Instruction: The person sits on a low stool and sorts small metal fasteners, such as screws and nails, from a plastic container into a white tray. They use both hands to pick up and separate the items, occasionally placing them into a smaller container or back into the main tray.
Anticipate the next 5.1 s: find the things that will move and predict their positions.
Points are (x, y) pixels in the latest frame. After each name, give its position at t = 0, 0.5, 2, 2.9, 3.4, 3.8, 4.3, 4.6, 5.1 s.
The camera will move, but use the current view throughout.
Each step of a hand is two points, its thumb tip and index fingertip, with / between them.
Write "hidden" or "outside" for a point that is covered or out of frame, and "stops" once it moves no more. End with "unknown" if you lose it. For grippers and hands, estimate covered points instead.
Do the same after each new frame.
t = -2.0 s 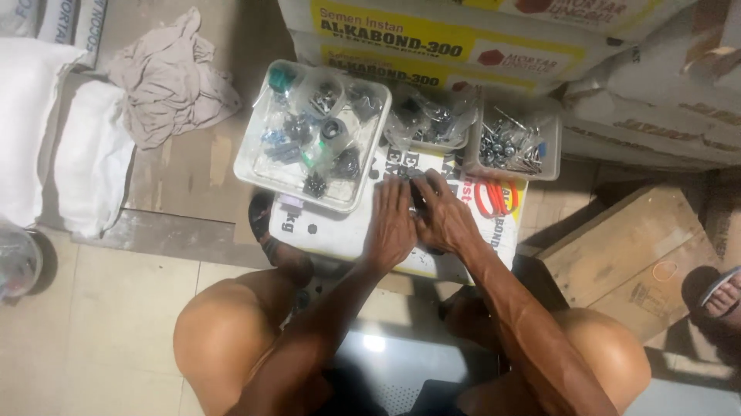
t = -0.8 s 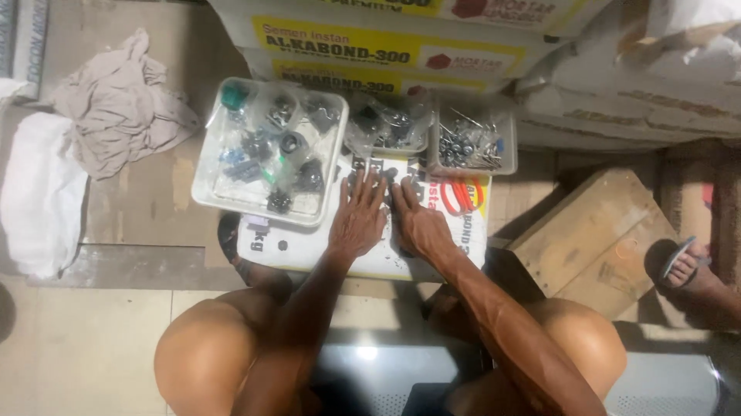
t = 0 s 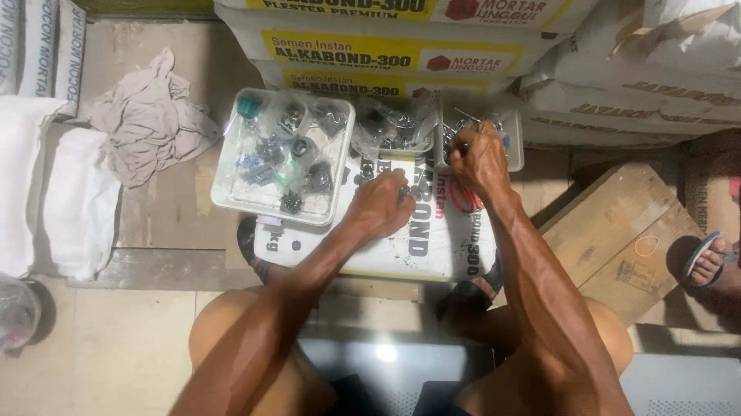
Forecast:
left hand: (411, 204)/(406, 194) (384, 165)/(389, 162) (403, 159)/(407, 157) (383, 178)/(389, 178) (401, 179)/(407, 178) (400, 180)/(407, 180) (391, 172)/(396, 173) (379, 172)/(385, 177) (380, 178)/(387, 181)
right hand: (458, 153)/(456, 148) (425, 176)/(421, 169) (454, 141)/(453, 134) (440, 168)/(429, 162) (450, 156)/(451, 150) (448, 153)/(447, 146) (453, 137)/(448, 135) (409, 213)/(406, 203) (460, 163)/(465, 150)

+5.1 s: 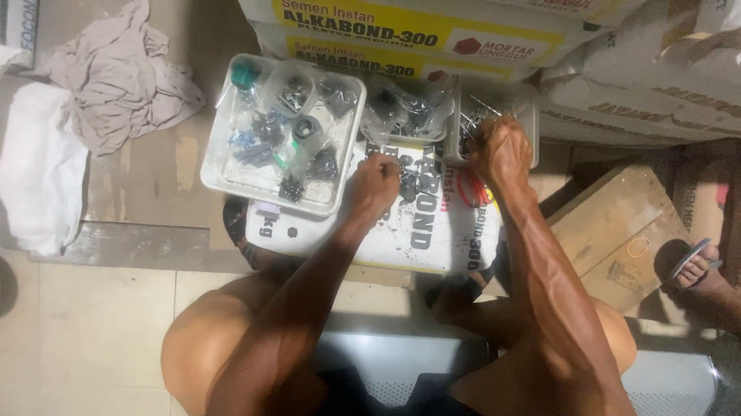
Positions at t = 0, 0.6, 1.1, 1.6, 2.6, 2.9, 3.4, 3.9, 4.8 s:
small silver screw: hidden (457, 162) (422, 172) (413, 176) (413, 181) (417, 184) hidden hidden hidden
left hand: (395, 168)/(400, 171) (426, 163)/(431, 133) (418, 165)/(418, 163) (412, 171)/(402, 174) (408, 173)/(405, 178) (413, 181)/(415, 184) (395, 180)/(397, 180) (395, 180)/(396, 178) (417, 184)/(414, 179)
right hand: (474, 156)/(480, 142) (474, 155)/(476, 157) (425, 180)/(430, 170) (417, 183)/(418, 171) (419, 182)/(417, 176) (422, 191)/(424, 192) (439, 205)/(445, 204) (436, 198)/(438, 192) (412, 191)/(407, 197)

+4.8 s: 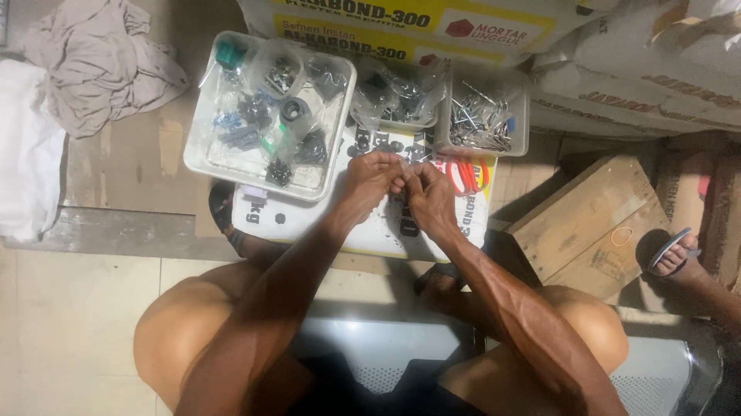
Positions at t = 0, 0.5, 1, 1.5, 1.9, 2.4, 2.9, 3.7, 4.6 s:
left hand: (408, 169)/(405, 164) (399, 176)/(399, 172) (395, 180)/(398, 179) (385, 170)/(386, 164) (382, 171)/(384, 167) (397, 170)/(398, 174) (399, 161)/(402, 162) (405, 163)/(405, 163) (381, 176)/(384, 183)
right hand: (402, 176)/(398, 182) (408, 169)/(406, 170) (414, 175)/(419, 173) (434, 178)/(435, 176) (436, 167)/(435, 165) (441, 189)/(443, 178) (416, 172)/(412, 160) (418, 169)/(416, 160) (439, 208)/(441, 194)

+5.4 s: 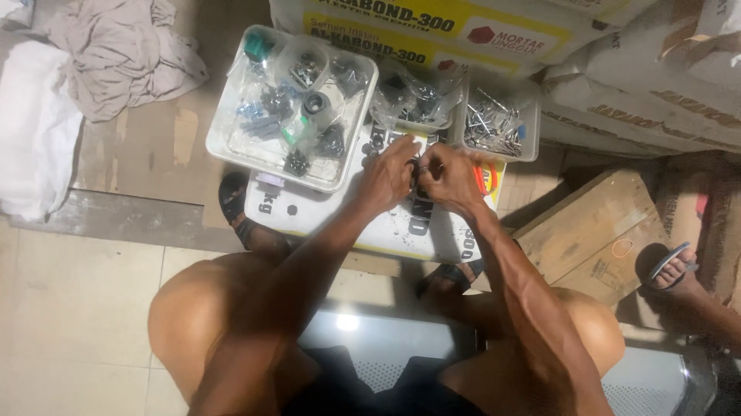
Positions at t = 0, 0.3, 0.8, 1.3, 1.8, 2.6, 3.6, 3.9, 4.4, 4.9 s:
small silver screw: (418, 163) (432, 158) (436, 156) (427, 174) hidden hidden hidden hidden hidden hidden
small silver screw: hidden hidden hidden hidden hidden hidden (428, 157) (423, 170) (423, 175) hidden
small black washer: hidden hidden hidden hidden hidden hidden (407, 152) (416, 168) (420, 175) hidden
left hand: (406, 165)/(419, 154) (414, 167)/(417, 174) (420, 163)/(418, 154) (405, 165)/(402, 171) (404, 156)/(402, 162) (407, 166)/(404, 168) (421, 161)/(418, 158) (408, 165)/(406, 168) (417, 181)/(420, 182) (413, 167)/(410, 168)
right hand: (424, 174)/(423, 169) (441, 164)/(437, 153) (438, 170)/(437, 163) (428, 191)/(429, 185) (437, 185)/(437, 172) (432, 173)/(428, 169) (435, 173)/(433, 162) (431, 175)/(431, 169) (427, 193)/(429, 184) (443, 193)/(440, 186)

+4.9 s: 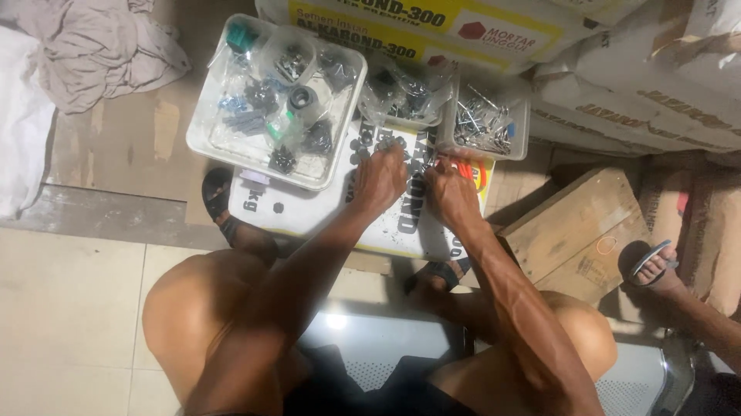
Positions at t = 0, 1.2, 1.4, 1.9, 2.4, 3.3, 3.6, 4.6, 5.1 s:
small silver screw: hidden hidden hidden hidden (432, 135) (402, 169) (407, 164) hidden hidden
left hand: (403, 165)/(400, 166) (383, 158)/(382, 160) (384, 159)/(382, 154) (395, 172)/(397, 164) (432, 138)/(429, 125) (401, 169)/(398, 173) (401, 179)/(399, 177) (392, 163)/(396, 160) (423, 155)/(429, 159)
right hand: (433, 192)/(430, 184) (457, 149)/(456, 139) (409, 185)/(414, 172) (463, 145)/(471, 131) (434, 146)/(434, 146) (404, 174)/(399, 169) (412, 168)/(411, 168) (416, 188)/(420, 187) (471, 135)/(470, 132)

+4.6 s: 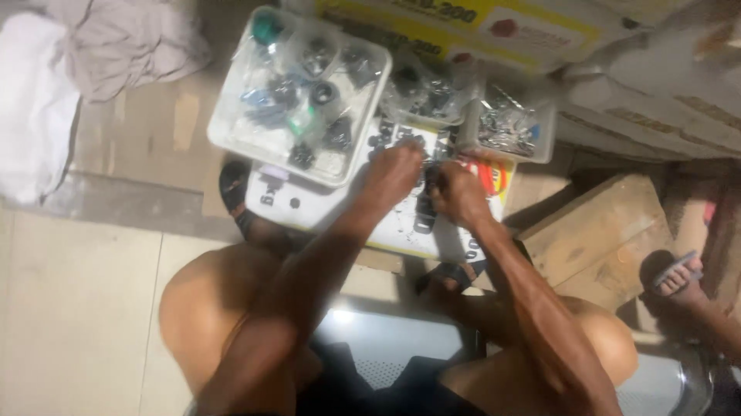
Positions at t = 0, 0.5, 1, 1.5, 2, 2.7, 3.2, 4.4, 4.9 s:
small silver screw: hidden hidden hidden hidden (510, 114) (460, 171) (444, 154) hidden hidden
left hand: (410, 162)/(414, 159) (447, 156)/(452, 161) (439, 179)/(445, 181) (450, 156)/(446, 149) (448, 153)/(452, 141) (446, 167)/(442, 175) (434, 163)/(434, 168) (411, 157)/(408, 148) (422, 148)/(423, 154)
right hand: (433, 189)/(436, 188) (493, 137)/(491, 133) (496, 132)/(493, 135) (486, 136)/(486, 126) (516, 125)/(510, 116) (470, 168)/(469, 161) (447, 167)/(447, 154) (442, 195)/(447, 195) (470, 159)/(472, 153)

